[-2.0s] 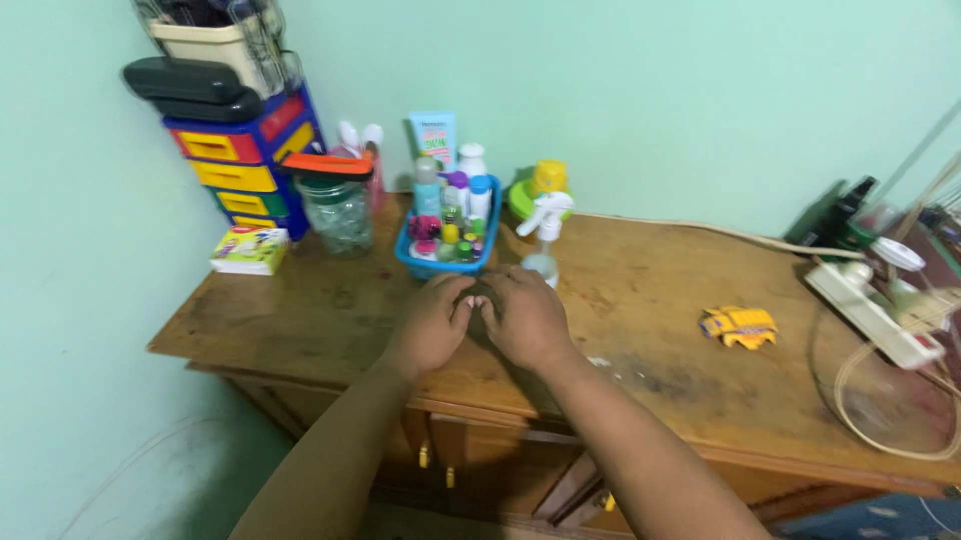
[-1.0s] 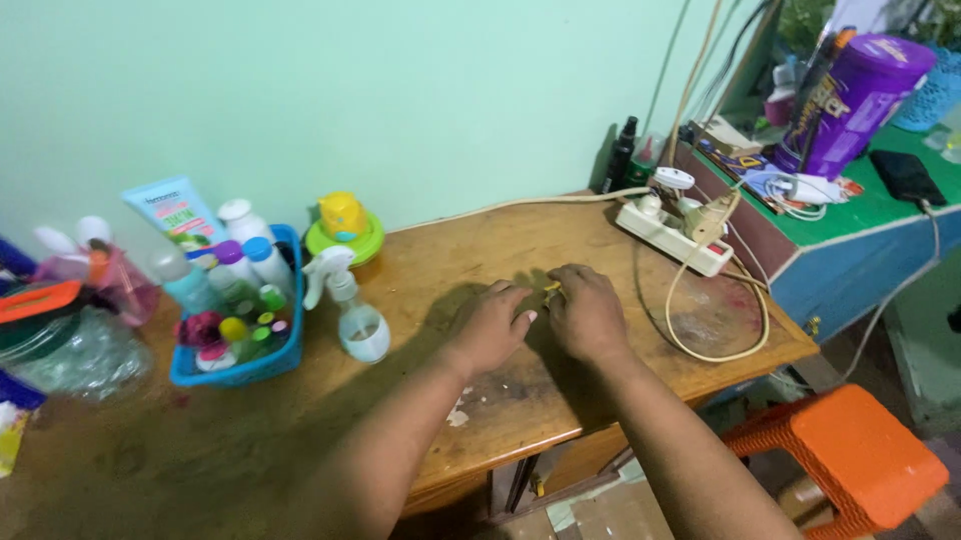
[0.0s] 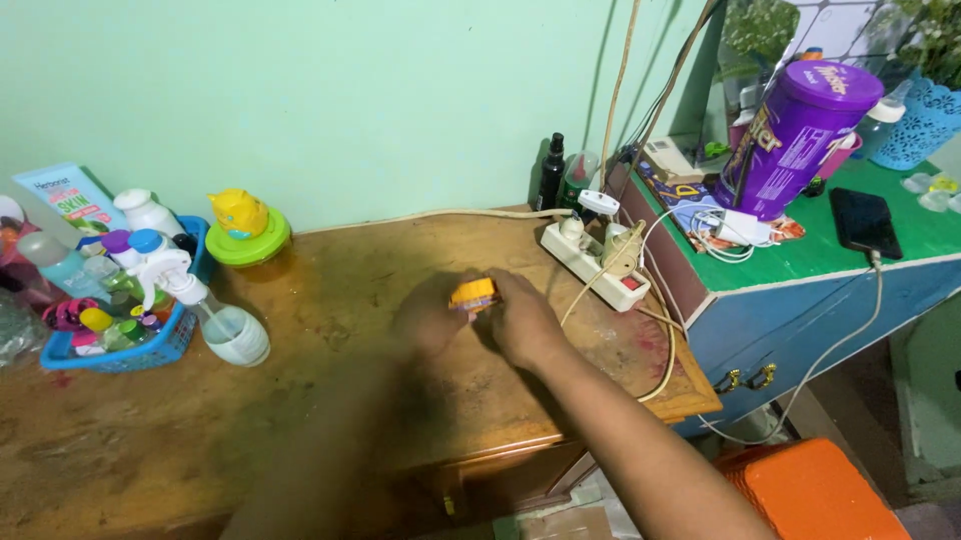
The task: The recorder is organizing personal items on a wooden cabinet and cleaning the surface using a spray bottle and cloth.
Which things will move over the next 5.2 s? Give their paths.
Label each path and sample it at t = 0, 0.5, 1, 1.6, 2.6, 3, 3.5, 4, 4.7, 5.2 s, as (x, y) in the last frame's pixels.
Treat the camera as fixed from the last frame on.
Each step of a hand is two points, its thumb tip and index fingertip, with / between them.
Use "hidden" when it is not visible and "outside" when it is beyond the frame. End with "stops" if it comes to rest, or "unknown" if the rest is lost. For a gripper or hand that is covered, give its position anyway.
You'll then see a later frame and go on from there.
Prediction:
yellow toy school bus: (473, 294) (509, 221) (656, 188) (710, 178) (719, 171) stops
left hand: (469, 315)/(475, 285) (502, 245)/(494, 205) (645, 211)/(643, 182) (692, 202)/(686, 176) (716, 177)/(701, 158) (839, 216)/(822, 203) (899, 237)/(877, 210) (902, 239)/(888, 203) (849, 105)/(851, 100) (585, 250)/(581, 242)
right hand: (482, 313)/(485, 273) (528, 244)/(533, 197) (688, 207)/(697, 157) (778, 169)/(760, 149) (762, 171)/(763, 172) (898, 163)/(909, 166) (885, 215)/(943, 191) (892, 201)/(921, 183) (937, 79)/(941, 67) (699, 214)/(683, 195)

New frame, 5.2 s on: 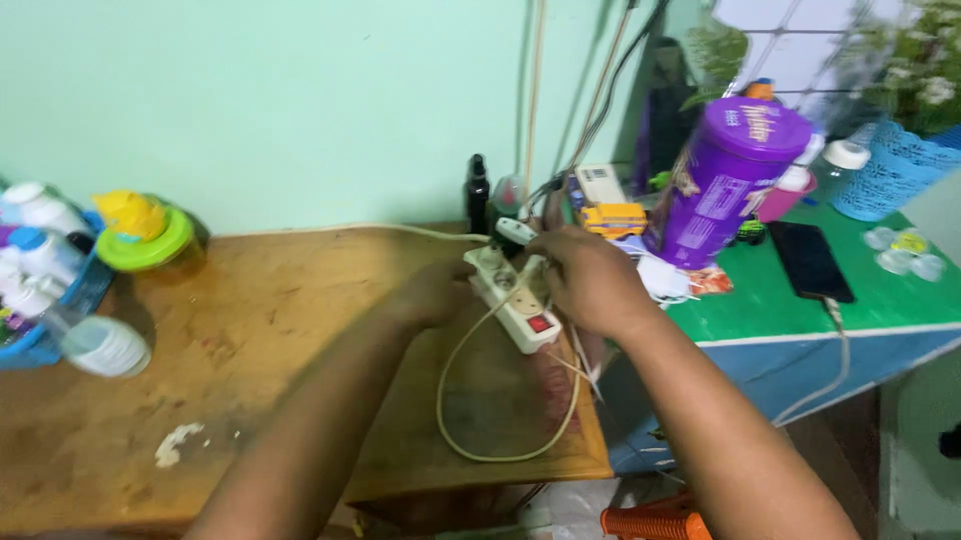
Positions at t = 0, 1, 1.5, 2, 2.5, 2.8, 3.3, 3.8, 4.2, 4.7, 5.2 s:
small coin: hidden hidden (90, 387) outside outside outside outside outside outside outside outside
left hand: (471, 285)/(473, 274) (387, 336)/(390, 331) (81, 389)/(87, 379) outside outside outside outside outside outside outside outside
right hand: (548, 272)/(536, 247) (387, 312)/(384, 298) (91, 385)/(95, 373) outside outside outside outside outside outside outside outside

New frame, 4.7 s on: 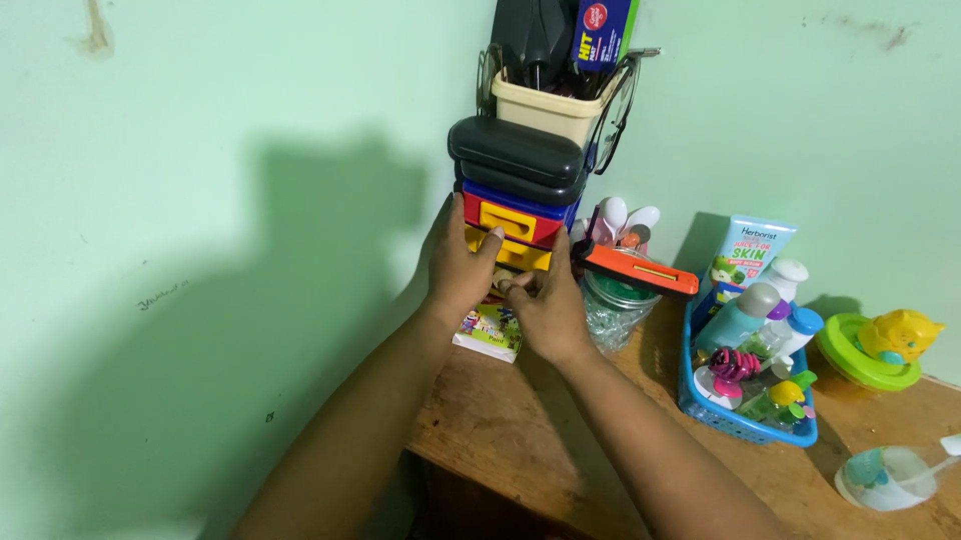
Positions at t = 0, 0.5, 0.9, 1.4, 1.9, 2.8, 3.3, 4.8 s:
small coin: (506, 285) (515, 290) (539, 257) (526, 212) hidden hidden hidden hidden
clear jar with green lid: (616, 309) (616, 309) (616, 309) (616, 309) (616, 309) (616, 309) hidden (636, 321)
orange and black stapler: (638, 270) (638, 270) (638, 270) (638, 270) (638, 270) (638, 270) (638, 270) (657, 264)
left hand: (498, 231)/(457, 192) (497, 233)/(454, 193) (480, 232)/(448, 182) (488, 240)/(491, 208) (492, 244)/(477, 206) (505, 265)/(499, 209) (513, 269)/(514, 226) (635, 361)/(601, 297)
right hand: (506, 286)/(565, 225) (517, 297)/(560, 246) (540, 262)/(552, 239) (533, 217)/(534, 205) (529, 251)/(528, 227) (543, 258)/(543, 218) (567, 262)/(563, 239) (674, 295)/(682, 267)

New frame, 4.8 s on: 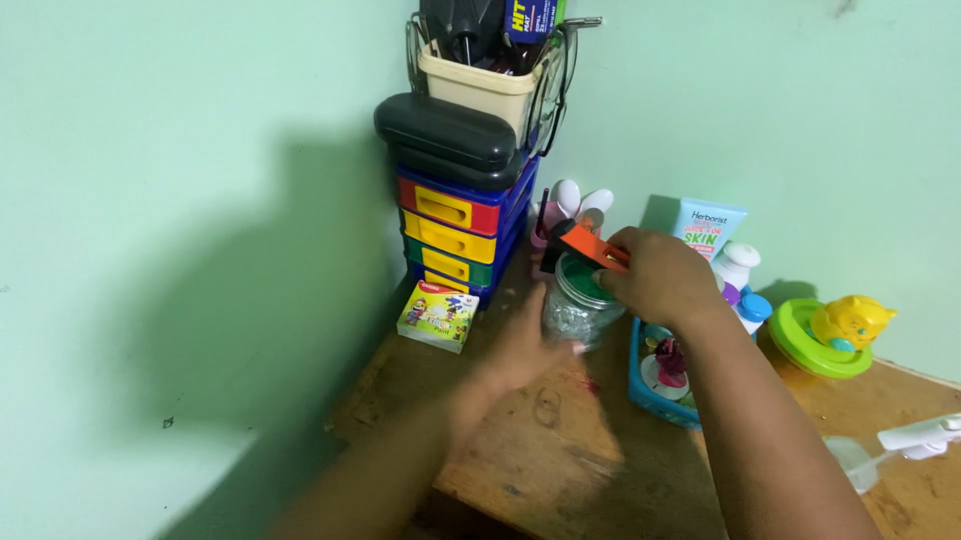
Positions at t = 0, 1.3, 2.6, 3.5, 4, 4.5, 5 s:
clear jar with green lid: (580, 305) (547, 264) (584, 321) stops
orange and black stapler: (592, 247) (564, 230) (574, 255) stops
left hand: (575, 345)/(544, 283) (576, 288)/(560, 287) outside outside outside outside outside
right hand: (601, 280)/(613, 251) (623, 256)/(619, 227) outside outside outside outside outside

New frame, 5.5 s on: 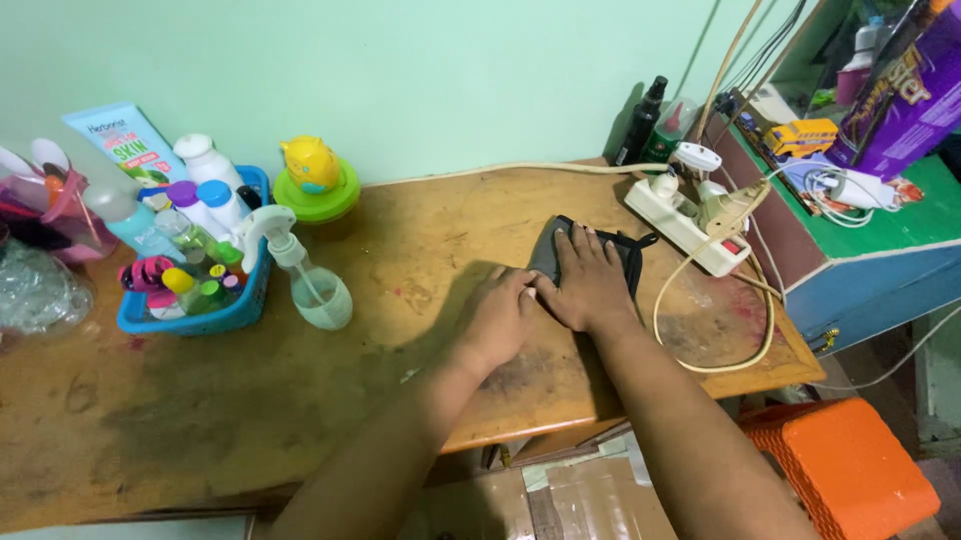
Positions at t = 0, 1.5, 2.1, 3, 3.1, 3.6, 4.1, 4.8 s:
gray cloth with black trim: (589, 258) (591, 319) (564, 308) (465, 410) (457, 420) (557, 320) (546, 263) (443, 203)
clear spray bottle with white trigger: (303, 273) (303, 273) (303, 273) (303, 273) (303, 273) (303, 273) (311, 237) (295, 272)
left hand: (531, 293)/(532, 280) (493, 317)/(497, 307) (434, 341)/(429, 336) (399, 352)/(406, 339) (392, 358)/(401, 346) (399, 352)/(398, 344) (360, 244)/(240, 238) (308, 270)/(246, 234)
right hand: (535, 273)/(565, 228) (561, 335)/(550, 287) (532, 321)/(531, 270) (476, 424)/(443, 389) (480, 429)/(442, 406) (527, 335)/(518, 282) (512, 283)/(514, 237) (434, 223)/(418, 193)

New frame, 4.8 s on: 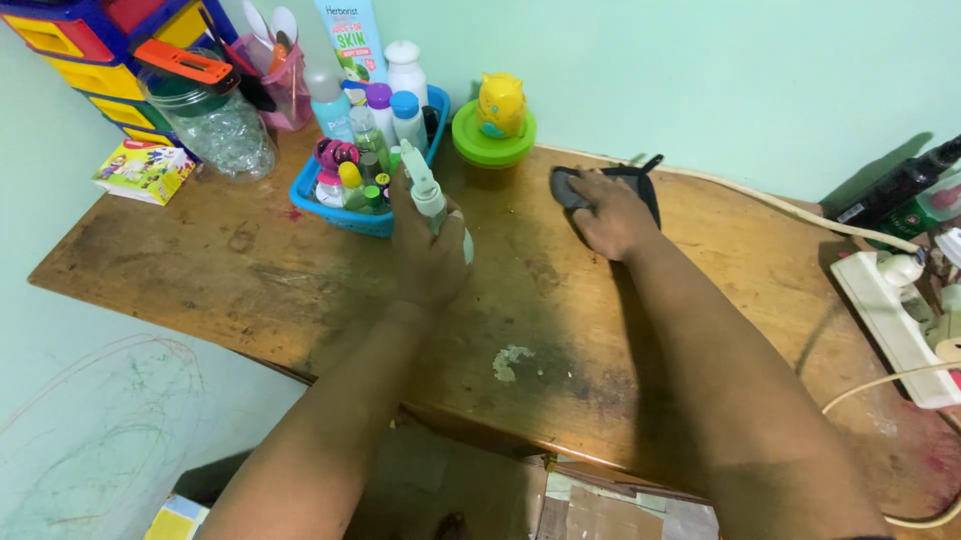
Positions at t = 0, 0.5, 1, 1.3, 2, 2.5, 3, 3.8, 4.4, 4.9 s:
gray cloth with black trim: (607, 195) (500, 257) (546, 343) (671, 320) (514, 439) (737, 358) (736, 350) (735, 330) (636, 367) (419, 352)
clear spray bottle with white trigger: (435, 210) (396, 238) (393, 326) (410, 371) (421, 393) (484, 453) (485, 463) (407, 439) (291, 338) (288, 303)
left hand: (452, 214)/(410, 159) (422, 236)/(383, 188) (417, 307)/(350, 256) (434, 351)/(386, 301) (438, 369)/(422, 337) (527, 423)/(519, 402) (528, 441)/(527, 412) (444, 418)/(418, 400) (330, 323)/(279, 275) (321, 311)/(270, 278)
right hand: (580, 211)/(575, 173) (485, 284)/(464, 256) (565, 341)/(549, 323) (653, 333)/(651, 296) (535, 458)/(505, 436) (708, 377)/(717, 335) (714, 372)/(720, 327) (719, 355)/(721, 319) (600, 371)/(622, 339) (374, 380)/(387, 337)

